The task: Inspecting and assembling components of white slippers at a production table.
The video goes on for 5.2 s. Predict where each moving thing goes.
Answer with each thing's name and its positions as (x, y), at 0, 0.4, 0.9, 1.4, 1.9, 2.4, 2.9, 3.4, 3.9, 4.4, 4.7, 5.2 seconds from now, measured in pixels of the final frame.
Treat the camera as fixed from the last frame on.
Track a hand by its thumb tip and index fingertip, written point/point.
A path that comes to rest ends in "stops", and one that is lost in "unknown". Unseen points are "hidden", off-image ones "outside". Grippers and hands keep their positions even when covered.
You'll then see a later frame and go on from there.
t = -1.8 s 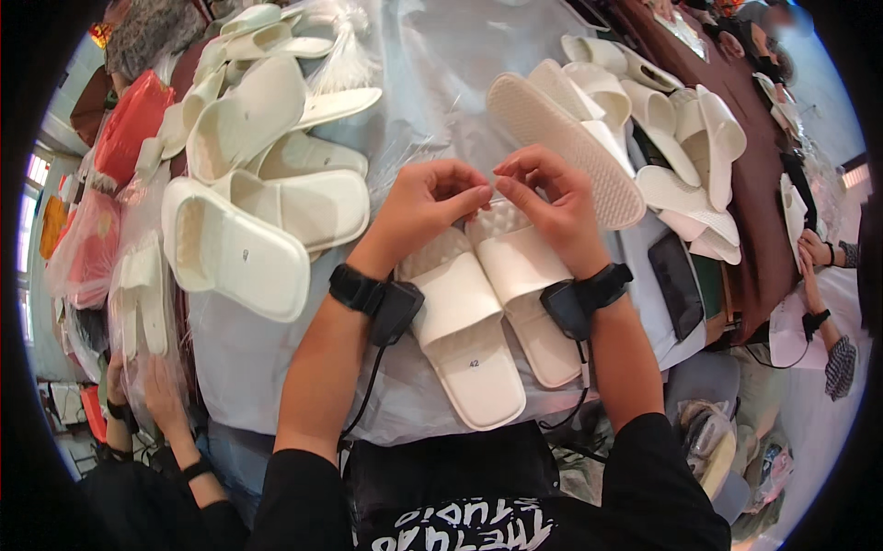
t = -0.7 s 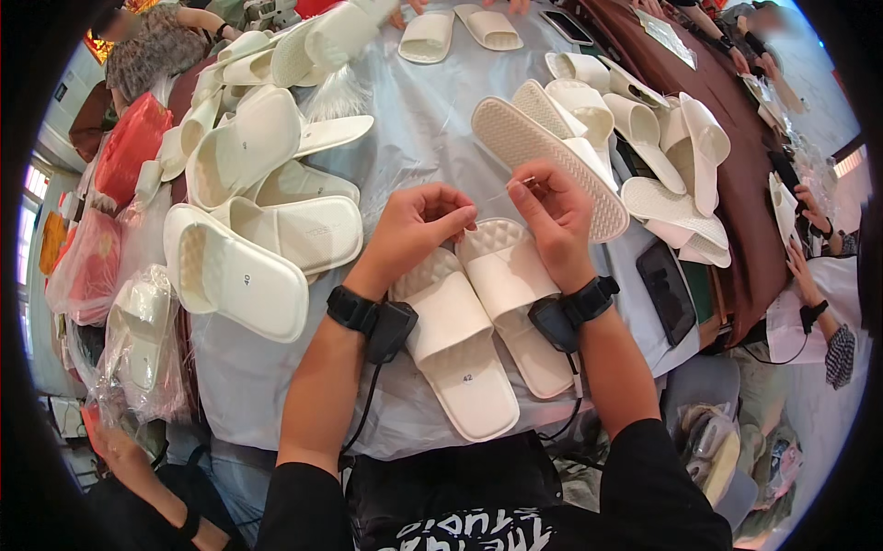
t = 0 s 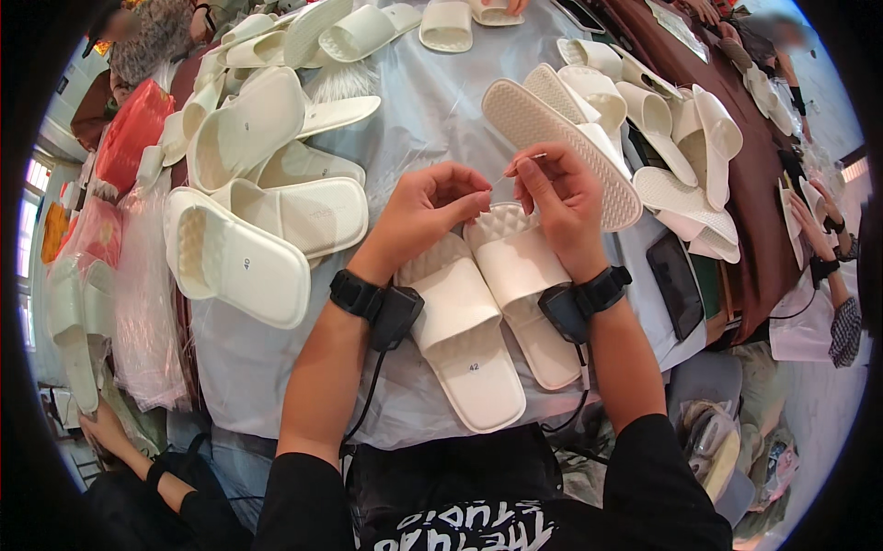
thin clear plastic tag fastener: (498, 180) (498, 182) (494, 181) (499, 178) (503, 178) (515, 184) (523, 174) (509, 174) (501, 176) (503, 177) (500, 176) (516, 173)
left hand: (485, 200)/(487, 190) (484, 200)/(484, 190) (482, 194)/(484, 185) (482, 195)/(489, 183) (485, 197)/(494, 188) (497, 192)/(493, 187) (511, 191)/(506, 184) (491, 200)/(488, 197) (487, 192)/(489, 187) (489, 198)/(493, 195) (488, 200)/(489, 197) (503, 181)/(502, 180)
right hand: (523, 166)/(522, 159) (526, 166)/(524, 159) (517, 179)/(523, 165) (519, 176)/(524, 162) (521, 171)/(528, 157) (536, 184)/(539, 172) (551, 171)/(552, 165) (542, 164)/(549, 160) (529, 170)/(535, 162) (534, 166)/(538, 161) (528, 165)/(533, 159) (539, 168)/(538, 164)

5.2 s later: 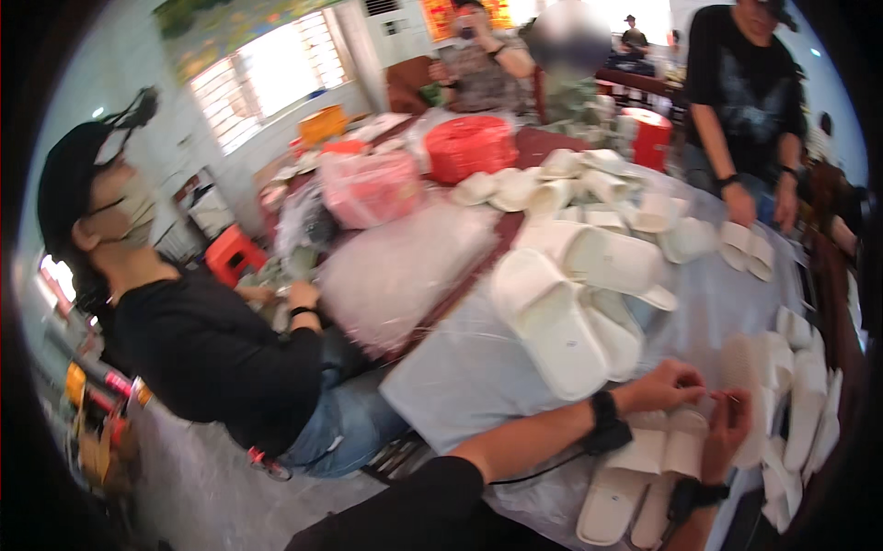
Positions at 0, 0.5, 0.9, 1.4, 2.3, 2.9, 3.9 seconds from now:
thin clear plastic tag fastener: (709, 394) (713, 393) (706, 392) (695, 393) stops
left hand: (700, 395)/(699, 394) (695, 390)/(695, 388) (691, 402)/(693, 397) (686, 394)/(686, 392) (678, 394)/(679, 393) stops
right hand: (723, 398)/(724, 395) (714, 403)/(716, 395) (716, 397)/(720, 389) (698, 398)/(702, 392) (694, 395)/(696, 393) (689, 398)/(691, 397) (689, 396)/(690, 395)

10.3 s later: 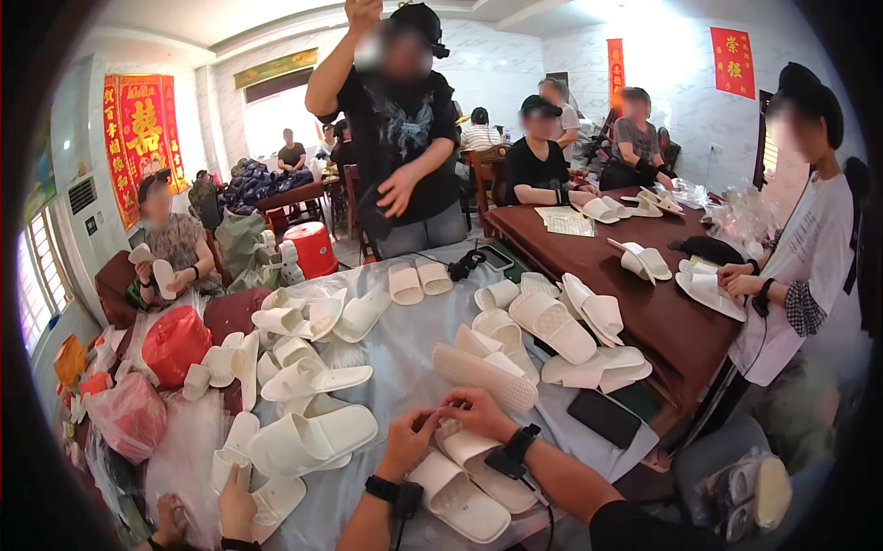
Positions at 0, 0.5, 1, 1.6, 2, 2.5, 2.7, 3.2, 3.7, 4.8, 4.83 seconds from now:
right hand: (441, 412)/(442, 409) (447, 406)/(448, 405) (447, 406)/(446, 403) (449, 407)/(448, 403) (449, 408)/(450, 406) (450, 410)/(452, 408) (451, 407)/(452, 405) (452, 410)/(454, 409) (453, 407)/(455, 406) (454, 397)/(455, 397) (455, 396)/(455, 395)

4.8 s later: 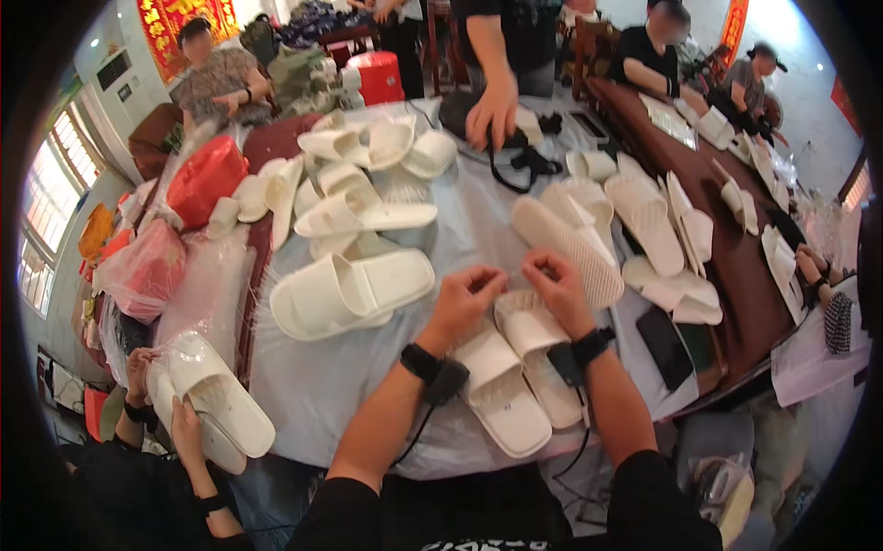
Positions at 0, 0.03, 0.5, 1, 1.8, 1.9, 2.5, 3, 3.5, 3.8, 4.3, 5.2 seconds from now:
left hand: (504, 279)/(506, 281) (504, 277)/(507, 279) (488, 266)/(502, 273) (505, 287)/(508, 284) stops

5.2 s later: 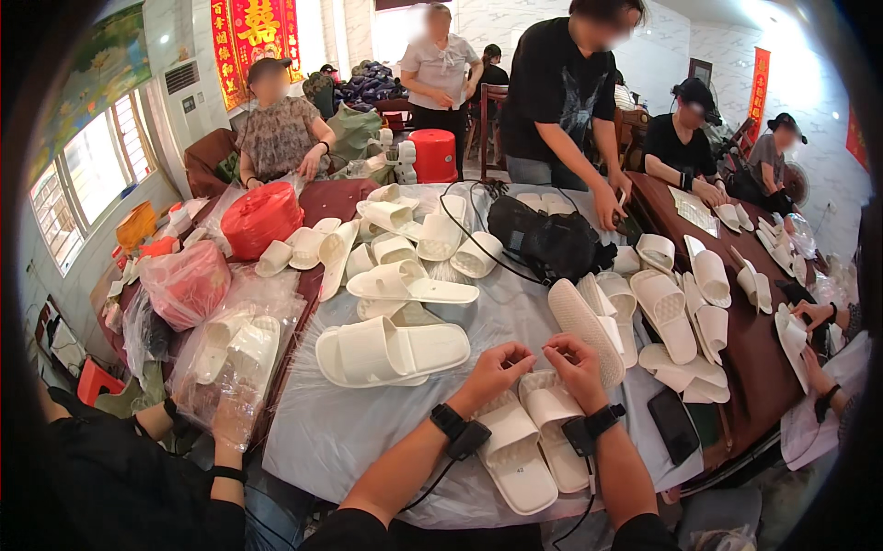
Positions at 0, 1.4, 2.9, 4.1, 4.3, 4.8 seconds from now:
right hand: (548, 354)/(547, 349) (556, 345)/(557, 320) (533, 378)/(527, 359) (532, 354)/(533, 347) (530, 361)/(531, 353) (536, 350)/(535, 342)

